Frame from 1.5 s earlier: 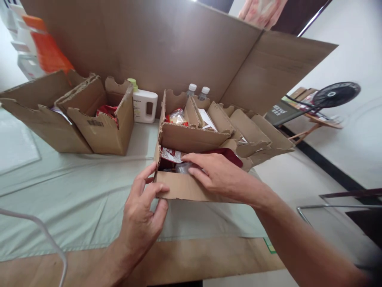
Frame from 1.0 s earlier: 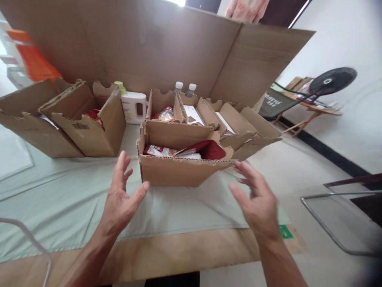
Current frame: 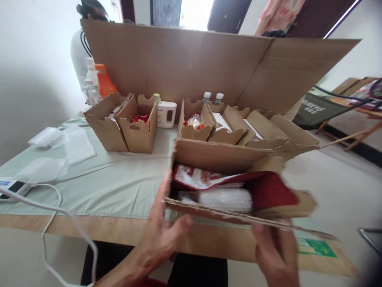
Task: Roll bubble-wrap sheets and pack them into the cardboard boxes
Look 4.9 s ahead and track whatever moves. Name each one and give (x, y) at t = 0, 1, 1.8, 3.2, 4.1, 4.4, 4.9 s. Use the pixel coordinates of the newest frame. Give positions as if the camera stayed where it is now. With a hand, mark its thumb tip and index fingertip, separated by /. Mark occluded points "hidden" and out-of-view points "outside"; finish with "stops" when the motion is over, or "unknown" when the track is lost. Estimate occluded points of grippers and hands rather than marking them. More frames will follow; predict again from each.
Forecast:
cardboard box with maroon snack bag: (233, 190) (151, 159) (150, 155) (165, 119) stops
cardboard box with red snack bags: (138, 124) (138, 124) (138, 124) (136, 123) (186, 192) (195, 155) (194, 153)
bubble-wrap sheet: (224, 200) hidden (167, 149) hidden (173, 117) stops
left hand: (188, 204)/(171, 172) (158, 205)/(131, 181) (169, 207)/(146, 183) (154, 235)/(155, 216) (147, 211)/(139, 195) (170, 172)/(161, 156) (142, 225)/(147, 210)
right hand: (248, 209)/(251, 192) (183, 144)/(187, 132) (181, 152)/(175, 148) (140, 126)/(137, 125) (216, 229)/(215, 196) (213, 176)/(215, 169) (207, 191)/(206, 184)

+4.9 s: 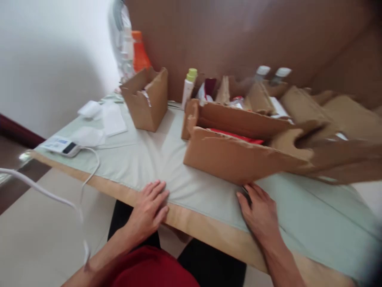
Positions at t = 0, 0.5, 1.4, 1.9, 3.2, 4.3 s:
bubble-wrap sheet: (90, 136) (90, 136) (81, 134) (147, 172) (206, 207) (187, 221)
left hand: (163, 204)/(169, 192) (136, 180)/(141, 176) (141, 181)/(142, 169) (137, 175)/(129, 160) (182, 191)/(186, 187) (175, 192)/(191, 189)
right hand: (239, 190)/(238, 183) (163, 192)/(153, 186) (77, 146)/(76, 141) (151, 169)/(146, 168) (260, 232)/(254, 221) (195, 263)/(188, 248)

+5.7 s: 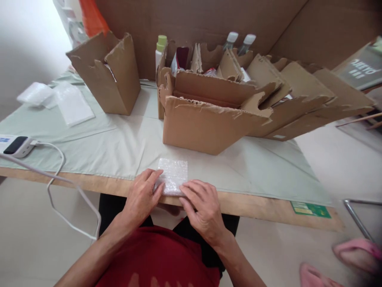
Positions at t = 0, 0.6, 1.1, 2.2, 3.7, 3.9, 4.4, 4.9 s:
bubble-wrap sheet: (172, 177) (168, 189) (189, 181) (263, 99) hidden hidden hidden hidden
left hand: (161, 181)/(164, 171) (165, 186)/(163, 177) (179, 180)/(175, 171) (171, 136)/(176, 128) (163, 139)/(163, 122) (162, 140)/(165, 123) stops
right hand: (183, 194)/(177, 187) (184, 196)/(182, 187) (202, 186)/(202, 184) (283, 92)/(280, 88) (236, 177)/(237, 168) stops

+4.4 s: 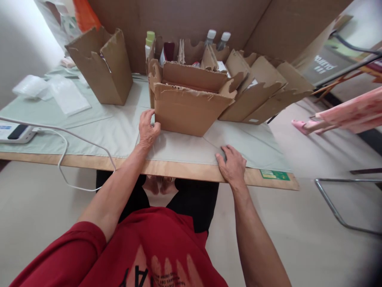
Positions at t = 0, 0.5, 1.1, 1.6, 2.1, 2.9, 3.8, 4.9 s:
cardboard box with red snack bags: (188, 100) (188, 100) (188, 100) (188, 100) (190, 117) (131, 110) (126, 91) (136, 67)
bubble-wrap sheet: hidden hidden hidden hidden (157, 119) (114, 120) (130, 111) hidden
left hand: (155, 125)/(157, 111) (154, 126)/(156, 111) (156, 126)/(159, 113) (165, 122)/(150, 97) (156, 136)/(144, 124) (124, 142)/(104, 128) (147, 135)/(128, 115) (119, 137)/(122, 131)
right hand: (218, 153)/(220, 147) (218, 153)/(220, 147) (220, 153)/(221, 148) (212, 126)/(221, 117) (201, 140)/(202, 149) (164, 122)/(165, 117) (154, 111)/(152, 103) (109, 72)/(101, 51)

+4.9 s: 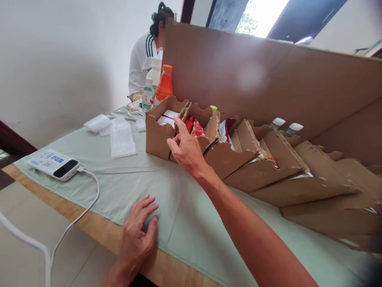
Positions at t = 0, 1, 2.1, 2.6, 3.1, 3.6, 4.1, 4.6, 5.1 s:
cardboard box with tissue packs: (165, 128) (198, 229) (251, 190) stops
bubble-wrap sheet: (122, 139) (122, 139) (122, 139) (122, 139) (124, 147) (223, 258) (237, 268) (238, 268) (249, 276)
left hand: (153, 215)/(159, 208) (150, 251)/(141, 223) (193, 258)/(204, 238) (197, 258)/(199, 255) unknown
right hand: (171, 142)/(171, 122) (290, 281)/(277, 226) (261, 250)/(262, 232) (168, 203)/(158, 195) (138, 158)/(134, 159) (276, 273)/(249, 263) (235, 264)/(221, 241) outside/(274, 267) (289, 261)/(283, 237)

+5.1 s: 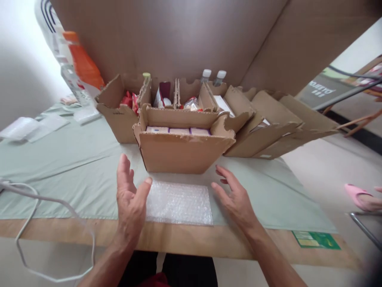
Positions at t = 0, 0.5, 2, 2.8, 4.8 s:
bubble-wrap sheet: (177, 203) (177, 203) (170, 203) (172, 202) (184, 131)
left hand: (148, 177)/(127, 155) (141, 179)/(127, 157) (137, 189)/(139, 178) (144, 195)/(142, 195) (162, 123)/(143, 143)
right hand: (214, 182)/(213, 168) (205, 180)/(205, 164) (201, 196)/(199, 184) (197, 195)/(199, 193) (212, 124)/(212, 132)

